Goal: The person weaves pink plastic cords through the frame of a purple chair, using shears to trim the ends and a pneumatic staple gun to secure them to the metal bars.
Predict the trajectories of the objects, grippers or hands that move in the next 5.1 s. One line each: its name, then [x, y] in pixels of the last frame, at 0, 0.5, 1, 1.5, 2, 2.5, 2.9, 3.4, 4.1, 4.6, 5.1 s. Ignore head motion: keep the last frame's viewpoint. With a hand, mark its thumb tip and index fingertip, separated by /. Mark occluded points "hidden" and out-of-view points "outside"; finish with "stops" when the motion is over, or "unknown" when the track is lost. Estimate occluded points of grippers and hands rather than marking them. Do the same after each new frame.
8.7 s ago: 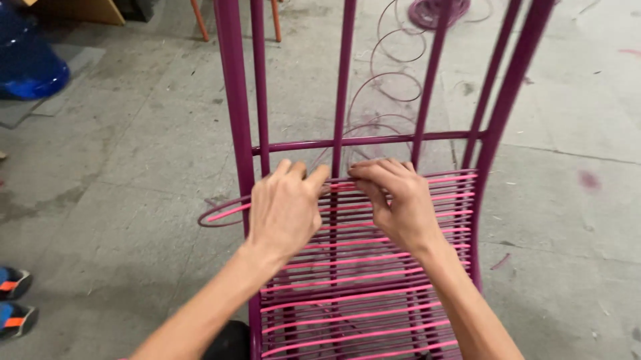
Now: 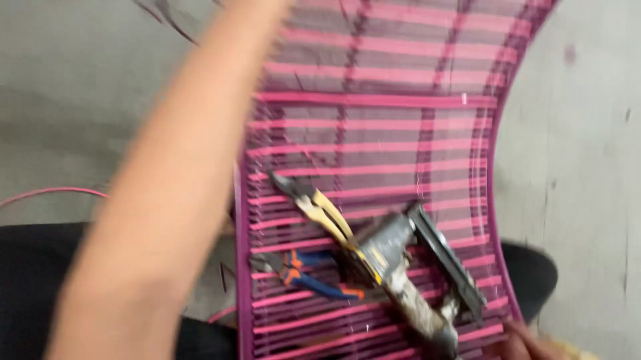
blue and orange cutting pliers: [298, 272] [363, 280] [436, 222] [547, 134] [600, 155] [583, 146] outside outside outside [527, 307] outside
right hand: [510, 288]/[515, 274] outside/[477, 342] unknown

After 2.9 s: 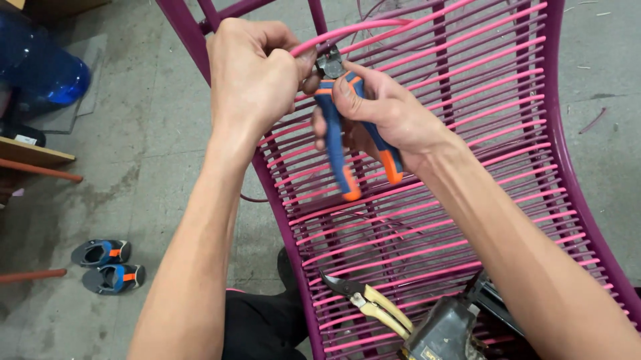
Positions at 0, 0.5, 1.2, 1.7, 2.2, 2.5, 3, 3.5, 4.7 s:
pink and purple plastic cord strands: [301, 48] [304, 44] [300, 60] [304, 63] [297, 58] [293, 49] [307, 48] [314, 50] [288, 66]
blue and orange cutting pliers: [349, 118] [359, 109] [415, 174] [468, 261] [431, 188] [431, 188] [431, 188] hidden hidden
left hand: [297, 53]/[308, 57] [300, 48]/[304, 48] [313, 63]/[306, 57] [301, 58]/[302, 53] [292, 56]/[285, 54] [282, 53]/[276, 37] [287, 67]/[299, 33] [293, 70]/[304, 37] [289, 62]/[294, 58]
right hand: [340, 87]/[314, 88] [320, 93]/[324, 85] [396, 200]/[410, 166] [477, 269]/[470, 233] [428, 89]/[408, 59] [369, 39]/[336, 22] [343, 25]/[330, 16] [348, 28]/[337, 24] [345, 45]/[326, 41]

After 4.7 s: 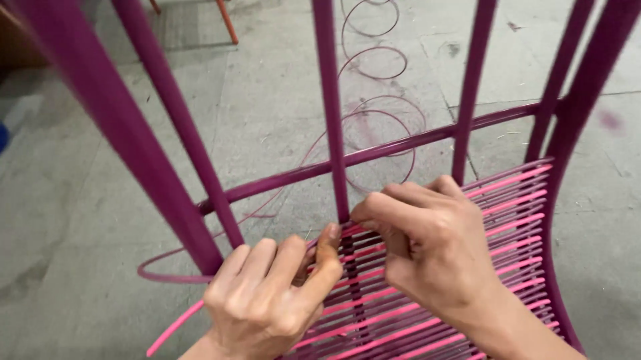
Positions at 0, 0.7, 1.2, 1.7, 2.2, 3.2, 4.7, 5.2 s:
pink and purple plastic cord strands: [316, 243] [301, 251] [302, 246] [290, 247] [280, 250] [281, 248] [299, 257] [298, 263]
grey pneumatic staple gun: hidden hidden hidden [517, 329] [471, 266] [471, 263] hidden hidden
left hand: [319, 241]/[325, 237] [311, 255]/[315, 248] [304, 252]/[312, 235] [295, 253]/[298, 242] [299, 250]/[293, 247] [302, 246]/[293, 252] [305, 262]/[310, 245] [304, 265]/[307, 247]
right hand: [384, 225]/[366, 223] [401, 243]/[367, 223] unknown

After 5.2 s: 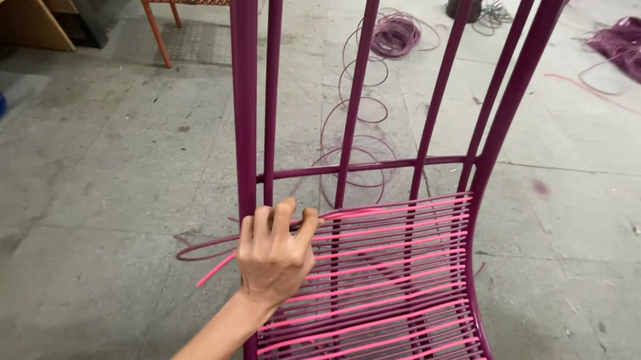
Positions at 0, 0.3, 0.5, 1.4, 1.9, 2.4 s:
pink and purple plastic cord strands: [297, 224] [291, 224] [286, 223] [243, 211] [266, 215] [264, 202]
left hand: [301, 227]/[306, 213] [305, 224]/[285, 220] [307, 224]/[271, 247] [221, 222]/[231, 202] [227, 222]/[239, 222] [239, 211]/[246, 199]

